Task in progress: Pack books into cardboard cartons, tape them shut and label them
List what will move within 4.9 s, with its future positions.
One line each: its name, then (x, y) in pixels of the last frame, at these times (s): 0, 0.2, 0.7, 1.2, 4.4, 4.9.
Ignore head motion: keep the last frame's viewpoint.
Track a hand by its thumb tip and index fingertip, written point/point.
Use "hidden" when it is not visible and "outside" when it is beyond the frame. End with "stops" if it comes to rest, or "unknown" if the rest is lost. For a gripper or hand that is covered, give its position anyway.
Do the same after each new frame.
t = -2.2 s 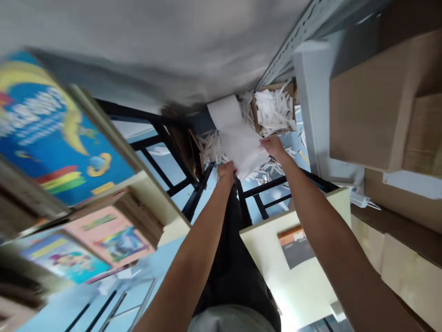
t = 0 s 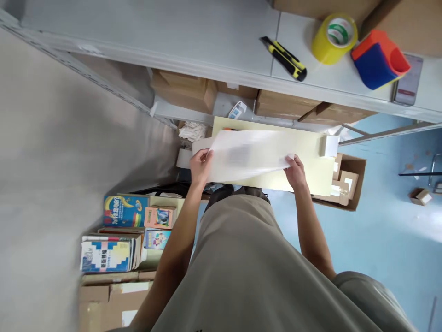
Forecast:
white foam wrapping sheet: (247, 154) (275, 158) (274, 165) (271, 165) (238, 162) (239, 161)
left hand: (214, 149)/(212, 153) (242, 149)/(241, 152) (256, 167)/(245, 157) (250, 172)/(244, 162) unknown
right hand: (286, 158)/(288, 159) (311, 163)/(310, 170) (307, 166)/(310, 171) (302, 167)/(302, 166) (298, 167)/(296, 170) (298, 166)/(298, 170)

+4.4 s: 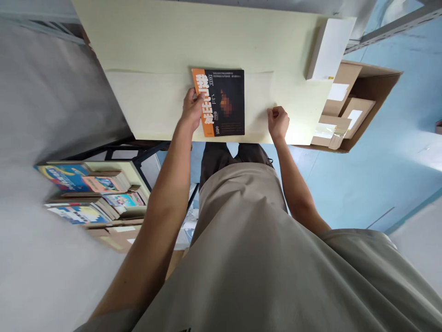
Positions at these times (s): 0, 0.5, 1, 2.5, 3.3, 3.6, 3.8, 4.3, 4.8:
white foam wrapping sheet: (169, 106) (168, 105) (166, 105) (180, 107) (167, 108) (169, 118) (164, 117) (145, 107) (149, 108)
black and orange book: hidden hidden (219, 102) (227, 99) (224, 97) (212, 99) (205, 101) (177, 97) (191, 103)
right hand: (270, 106)/(268, 110) (269, 104)/(270, 111) (242, 105)/(249, 113) (232, 80)/(244, 89) (227, 84)/(238, 69) (222, 118)/(205, 93) (189, 94)/(192, 76) unknown

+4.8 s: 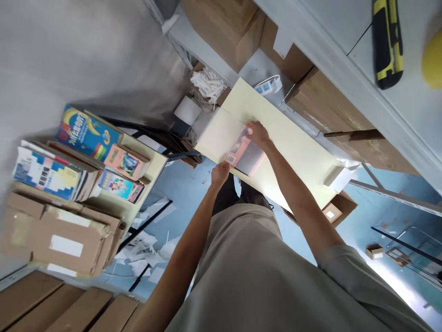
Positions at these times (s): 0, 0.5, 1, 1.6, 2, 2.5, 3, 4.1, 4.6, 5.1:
white foam wrapping sheet: (231, 143) (238, 144) (236, 144) (234, 149) (234, 149) (239, 148) (239, 147) (238, 146) (240, 148) (240, 151)
yellow and black utility knife: (387, 39) (387, 39) (387, 39) (378, 36) (307, 86) (249, 150) (242, 137) (238, 131) (238, 132) (233, 139)
left hand: (228, 164)/(228, 167) (226, 149)/(236, 140) (239, 132)/(248, 127) (308, 39)/(331, 26) (233, 137)/(241, 133) (231, 146)/(242, 139) (226, 136)/(238, 130) (226, 135)/(239, 130) (227, 133)/(238, 130) unknown
right hand: (248, 135)/(247, 126) (246, 147)/(248, 139) (260, 120)/(268, 106) (368, 47)/(372, 36) (304, 99)/(307, 94) (245, 155)/(251, 149) (239, 141)/(247, 132) (235, 139)/(244, 129) (235, 137)/(242, 129) (230, 146)/(237, 136)

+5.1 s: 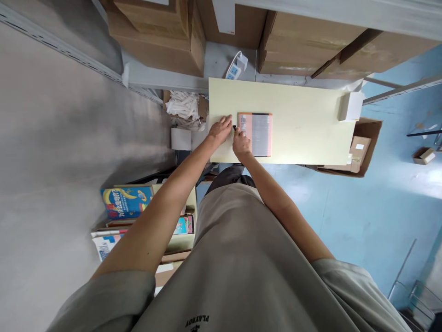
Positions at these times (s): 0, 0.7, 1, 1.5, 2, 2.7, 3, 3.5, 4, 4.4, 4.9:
white foam wrapping sheet: (250, 135) (252, 138) (252, 139) (256, 134) (256, 134) (259, 134) (268, 134) (308, 127) (395, 95) (383, 100) outside
black and orange book: (254, 135) (254, 135) (254, 135) (254, 135) (254, 135) (255, 135) (262, 135) (295, 129) (358, 103) (349, 108) (410, 68)
yellow and black utility knife: (235, 131) (237, 151) (237, 159) (259, 146) outside outside stops
right hand: (236, 139)/(237, 126) (240, 158)/(239, 147) (240, 168)/(237, 157) (259, 154)/(262, 138) outside (268, 135)/(268, 134) (271, 136)/(274, 139) (305, 129)/(301, 129) (369, 108)/(347, 108) (364, 109)/(341, 111) (426, 69)/(396, 66)

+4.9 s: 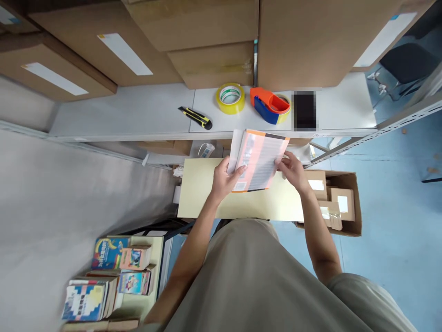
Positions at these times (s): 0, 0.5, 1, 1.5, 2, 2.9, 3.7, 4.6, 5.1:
white foam wrapping sheet: (258, 161) (276, 123) (245, 164) (230, 185) (215, 187) (186, 178) (193, 175) (197, 181) (197, 181)
black and orange book: (260, 161) (276, 125) (247, 164) (230, 185) (214, 188) (188, 179) (194, 174) (197, 181) (197, 181)
left hand: (246, 166)/(238, 166) (258, 129)/(243, 135) (240, 173)/(234, 176) (240, 200)/(240, 189) (206, 196)/(206, 188) (190, 186)/(194, 176) (196, 186)/(193, 179) (169, 284)/(170, 273) outside
right hand: (276, 160)/(275, 153) (311, 104)/(306, 99) (256, 167)/(253, 166) (240, 184)/(239, 196) (233, 180)/(231, 190) (195, 186)/(198, 182) (198, 199)/(201, 189) (182, 258)/(182, 250) (157, 328)/(157, 317)

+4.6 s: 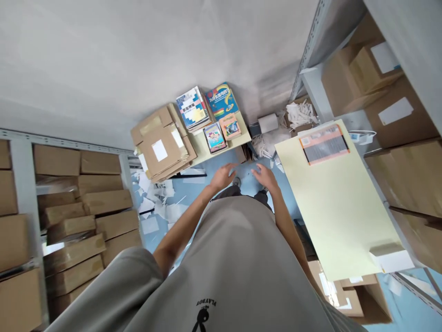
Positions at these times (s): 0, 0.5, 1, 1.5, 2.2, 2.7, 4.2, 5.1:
flattened cardboard carton with white label: (160, 146) (160, 146) (154, 143) (89, 116) (161, 102) (348, 159) (354, 115) (349, 196)
left hand: (235, 171)/(238, 166) (179, 169)/(168, 155) (165, 167)/(166, 154) (64, 157)/(70, 148) (103, 128)/(110, 129) (305, 143)/(298, 135) (328, 128)/(310, 124) (346, 173)/(334, 167)
right hand: (252, 170)/(253, 164) (202, 175)/(204, 169) (191, 182)/(193, 178) (181, 179)/(182, 175) (237, 171)/(252, 161) (376, 234)/(384, 224) (343, 191)/(339, 187) (403, 232)/(396, 234)

